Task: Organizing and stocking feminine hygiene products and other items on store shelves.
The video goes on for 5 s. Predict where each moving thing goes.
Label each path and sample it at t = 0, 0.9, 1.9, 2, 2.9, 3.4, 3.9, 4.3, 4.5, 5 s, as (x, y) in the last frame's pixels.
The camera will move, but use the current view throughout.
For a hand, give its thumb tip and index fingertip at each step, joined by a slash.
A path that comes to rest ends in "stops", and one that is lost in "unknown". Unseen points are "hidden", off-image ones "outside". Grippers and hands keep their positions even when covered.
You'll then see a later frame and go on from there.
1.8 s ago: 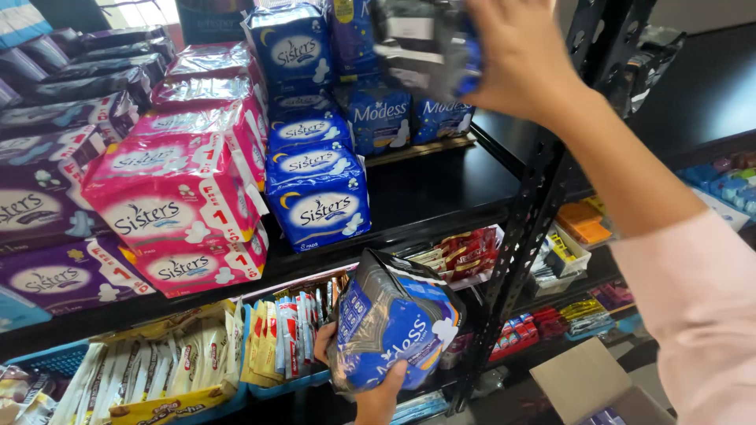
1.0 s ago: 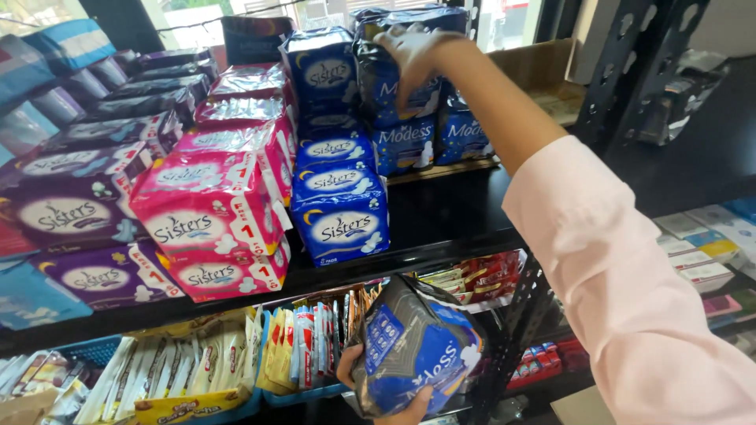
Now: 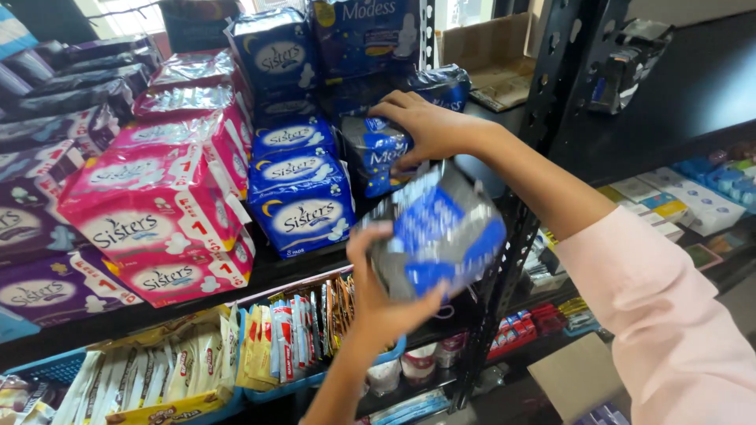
blue and gray Modess pad pack: (378, 151) (392, 136) stops
blue and gray Modess pad pack: (435, 234) (431, 175) (411, 178) (412, 179) (405, 192) stops
blue and gray Modess pad pack: (614, 78) (614, 78) (614, 78) (614, 78) (614, 78) (617, 94) (595, 96) (579, 94) (601, 92) (664, 108)
blue and gray Modess pad pack: (644, 42) (644, 42) (644, 42) (644, 42) (644, 42) (644, 42) (644, 42) (644, 42) (644, 42) (646, 63)
left hand: (440, 284)/(383, 231) (435, 210)/(430, 173) (455, 234)/(419, 195) (455, 240)/(425, 202) (602, 258)/(621, 242) (680, 195)/(693, 179) (622, 127)/(572, 100) (606, 126)/(551, 110) (616, 126)/(555, 100) (653, 134)/(586, 92)
right hand: (398, 170)/(369, 111) (442, 205)/(448, 151) (427, 207)/(434, 165) (428, 213)/(434, 172) (625, 129)/(660, 104) (605, 117)/(634, 84) (610, 130)/(618, 122) (602, 104)/(598, 102) (628, 95)/(624, 95) (666, 63)/(684, 38)

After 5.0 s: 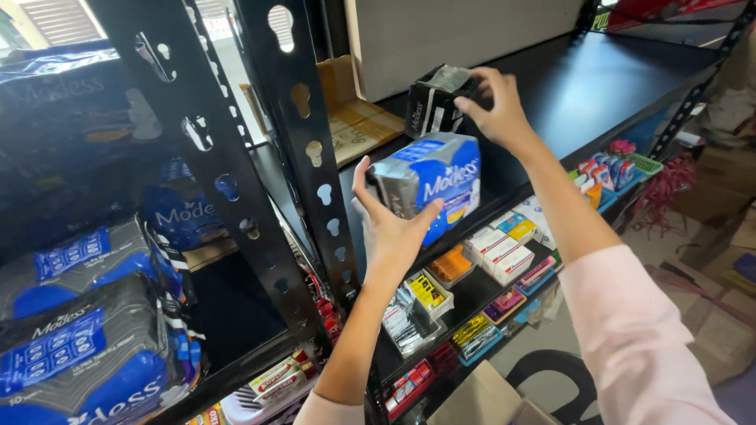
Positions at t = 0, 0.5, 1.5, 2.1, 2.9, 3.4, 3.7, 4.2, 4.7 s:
blue and gray Modess pad pack: (431, 183) (407, 185) (416, 190) (392, 184) (444, 299) outside outside outside outside
blue and gray Modess pad pack: (444, 102) (448, 103) (409, 116) (429, 147) (586, 206) outside outside outside (11, 161)
left hand: (438, 203)/(361, 160) (409, 200)/(348, 185) (426, 211)/(363, 191) (399, 196)/(380, 191) (460, 304)/(400, 238) outside outside unknown
right hand: (459, 103)/(472, 74) (424, 128)/(426, 88) (444, 117)/(437, 118) (415, 118)/(409, 127) (591, 230)/(606, 152) outside/(425, 289) outside (44, 176)/(41, 97) (25, 186)/(44, 109)

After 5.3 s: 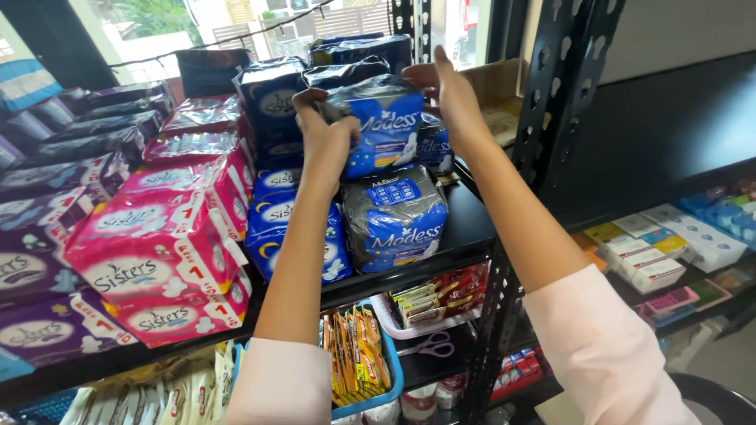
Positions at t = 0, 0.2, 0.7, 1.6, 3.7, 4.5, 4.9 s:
blue and gray Modess pad pack: (435, 144) (435, 144) (434, 137) (423, 83) hidden hidden hidden
open cardboard box: (607, 412) (607, 412) (607, 412) (607, 412) (607, 412) outside outside
black plastic chair: (719, 391) (719, 391) (719, 391) (719, 391) (719, 391) outside outside
left hand: (355, 128)/(321, 93) (348, 128)/(332, 87) (394, 134)/(335, 102) (368, 123)/(340, 91) outside outside outside
right hand: (439, 50)/(419, 71) (446, 71)/(442, 70) (454, 151)/(446, 119) (510, 54)/(506, 50) unknown

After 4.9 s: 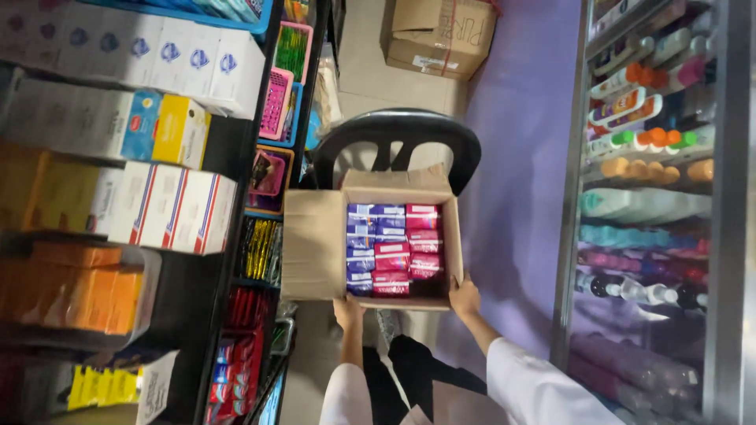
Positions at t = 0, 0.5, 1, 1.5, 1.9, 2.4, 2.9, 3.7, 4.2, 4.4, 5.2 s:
open cardboard box: (396, 246) (403, 195) (404, 207) stops
black plastic chair: (398, 136) (405, 80) stops
pink Modess pad pack: (425, 266) (425, 266) (426, 205) (421, 187) (360, 207) (359, 220) (306, 240) hidden hidden hidden hidden
pink Modess pad pack: (391, 283) (391, 283) (391, 283) (391, 283) (409, 225) (406, 212) (374, 160) hidden hidden hidden hidden
pink Modess pad pack: (392, 256) (392, 256) (392, 256) (392, 256) (392, 256) (392, 256) hidden hidden hidden hidden (403, 231)
left hand: (349, 291)/(344, 287) (362, 236)/(364, 242) (377, 248)/(353, 238) (392, 203)/(368, 187) (366, 217)/(342, 208) (361, 230)/(340, 227) (301, 271)/(281, 246) unknown
right hand: (452, 275)/(466, 268) (459, 223)/(477, 212) (433, 212)/(430, 189) (434, 188)/(437, 168) (403, 219)/(398, 213) (399, 228)/(393, 211) (408, 153)/(395, 129) unknown

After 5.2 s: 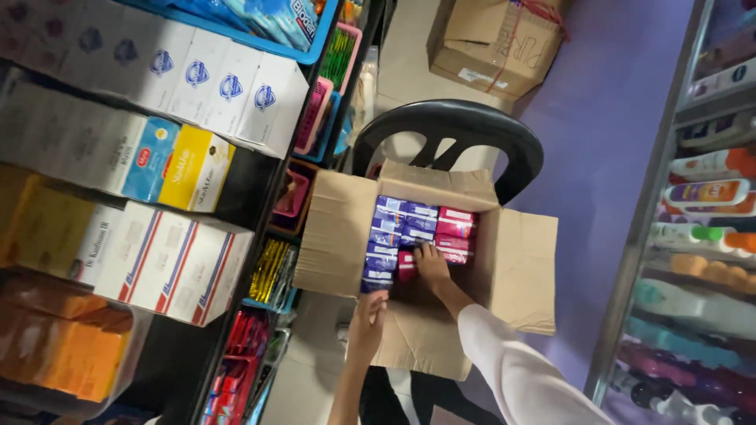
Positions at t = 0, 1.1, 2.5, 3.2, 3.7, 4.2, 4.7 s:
pink Modess pad pack: (410, 264) (392, 266) hidden hidden hidden hidden hidden
pink Modess pad pack: (456, 223) (456, 223) (456, 223) (456, 223) (457, 210) (451, 218) (400, 339)
left hand: (385, 304)/(384, 293) (385, 281)/(369, 264) unknown
right hand: (421, 261)/(418, 248) (444, 262)/(459, 234) unknown

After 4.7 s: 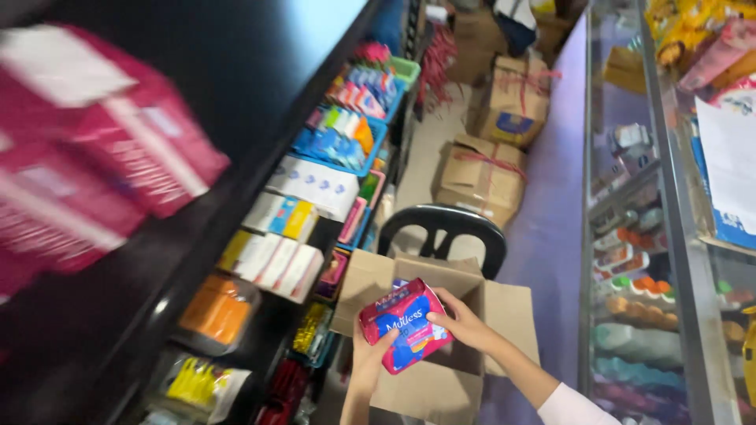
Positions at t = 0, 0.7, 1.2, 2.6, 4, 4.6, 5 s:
pink Modess pad pack: outside outside outside (3, 366) outside hidden hidden
pink Modess pad pack: (405, 326) (288, 366) outside outside hidden hidden outside
left hand: (396, 331)/(375, 304) outside/(184, 404) outside outside outside unknown
right hand: (427, 319)/(421, 292) (329, 364)/(322, 309) (84, 345)/(21, 284) (53, 291)/outside outside outside outside

